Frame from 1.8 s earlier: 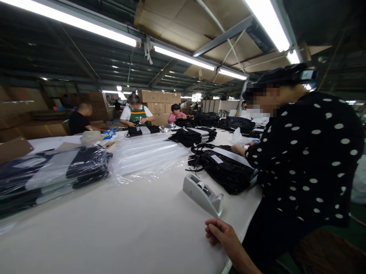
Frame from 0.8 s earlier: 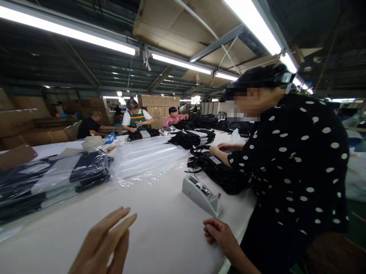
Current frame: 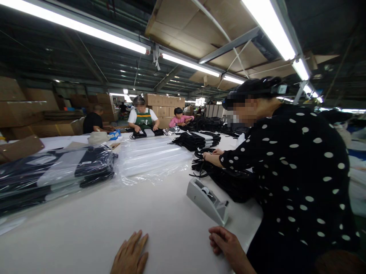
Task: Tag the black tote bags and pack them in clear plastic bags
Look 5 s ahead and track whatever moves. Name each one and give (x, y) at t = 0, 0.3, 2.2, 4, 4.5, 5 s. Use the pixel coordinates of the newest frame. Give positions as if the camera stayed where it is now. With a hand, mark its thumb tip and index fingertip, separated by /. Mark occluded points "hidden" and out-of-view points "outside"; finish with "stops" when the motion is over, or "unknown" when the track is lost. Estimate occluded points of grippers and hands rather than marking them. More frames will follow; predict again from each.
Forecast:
black tote bag with white paper band: (223, 169) (223, 169) (223, 169) hidden (194, 109) outside
left hand: (141, 253)/(146, 236) (142, 252)/(147, 235) (141, 253)/(146, 236) (143, 251)/(149, 236) (108, 238)/(117, 227) unknown

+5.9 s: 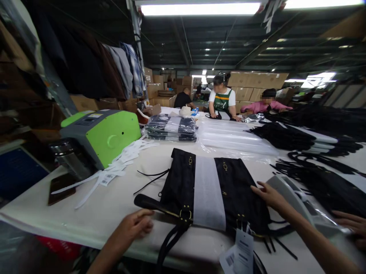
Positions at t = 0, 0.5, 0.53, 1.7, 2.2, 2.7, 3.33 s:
black tote bag with white paper band: (210, 192) (212, 196) (211, 195) (201, 181) (197, 184) (199, 187) (197, 184)
left hand: (153, 217)/(154, 215) (182, 188)/(185, 187) (183, 189)/(186, 187) (168, 174)/(170, 169) (175, 155)/(170, 160) (170, 159)/(169, 162) (162, 175)/(161, 171)
right hand: (254, 186)/(255, 185) (193, 167)/(193, 162) (191, 165)/(192, 159) (183, 147)/(187, 141) (183, 169)/(180, 167) (186, 173)/(182, 173) (186, 174)/(182, 174)

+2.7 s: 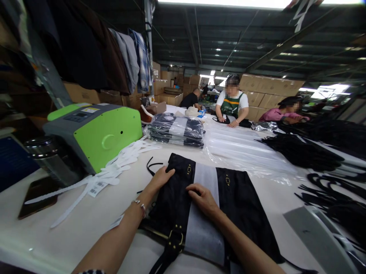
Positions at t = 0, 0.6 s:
left hand: (173, 171)/(171, 174) (162, 191)/(161, 184)

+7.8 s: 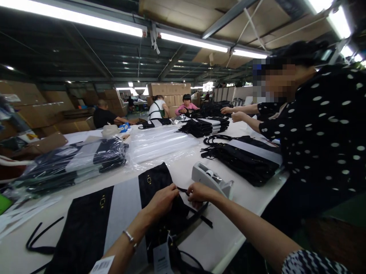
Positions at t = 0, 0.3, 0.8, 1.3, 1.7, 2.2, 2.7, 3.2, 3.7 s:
black tote bag with white paper band: (123, 221) (125, 219) (127, 213) (128, 201) (127, 224) (123, 226) (132, 213) (137, 210) (142, 213)
left hand: (172, 198)/(179, 201) (163, 204)/(168, 205) (168, 200)/(175, 186) (167, 195)/(165, 182) (174, 200)/(174, 186) (158, 194)/(160, 193) (97, 197)/(99, 193) (103, 188)/(102, 200) (101, 193)/(102, 194)
right hand: (188, 203)/(187, 199) (179, 194)/(183, 198) (185, 188)/(182, 183) (171, 189)/(172, 191) (177, 202)/(173, 206) (127, 168)/(130, 161) (158, 170)/(158, 170) (163, 166)/(167, 172) (171, 168)/(172, 170)

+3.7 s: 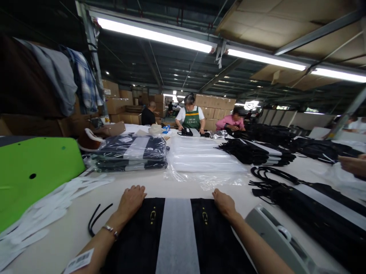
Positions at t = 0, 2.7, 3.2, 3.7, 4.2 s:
black tote bag with white paper band: (177, 237) (171, 244) stops
right hand: (215, 194)/(215, 196) (197, 189)/(199, 185) stops

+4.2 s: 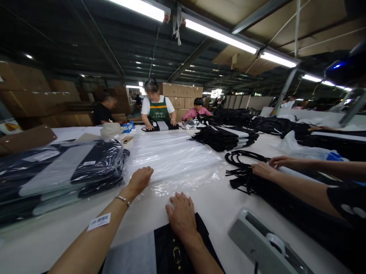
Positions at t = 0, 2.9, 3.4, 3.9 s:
clear plastic bag: (169, 160) outside outside outside
right hand: (169, 205)/(170, 198) (178, 187)/(183, 184) outside/(173, 233) (208, 189)/(210, 175)

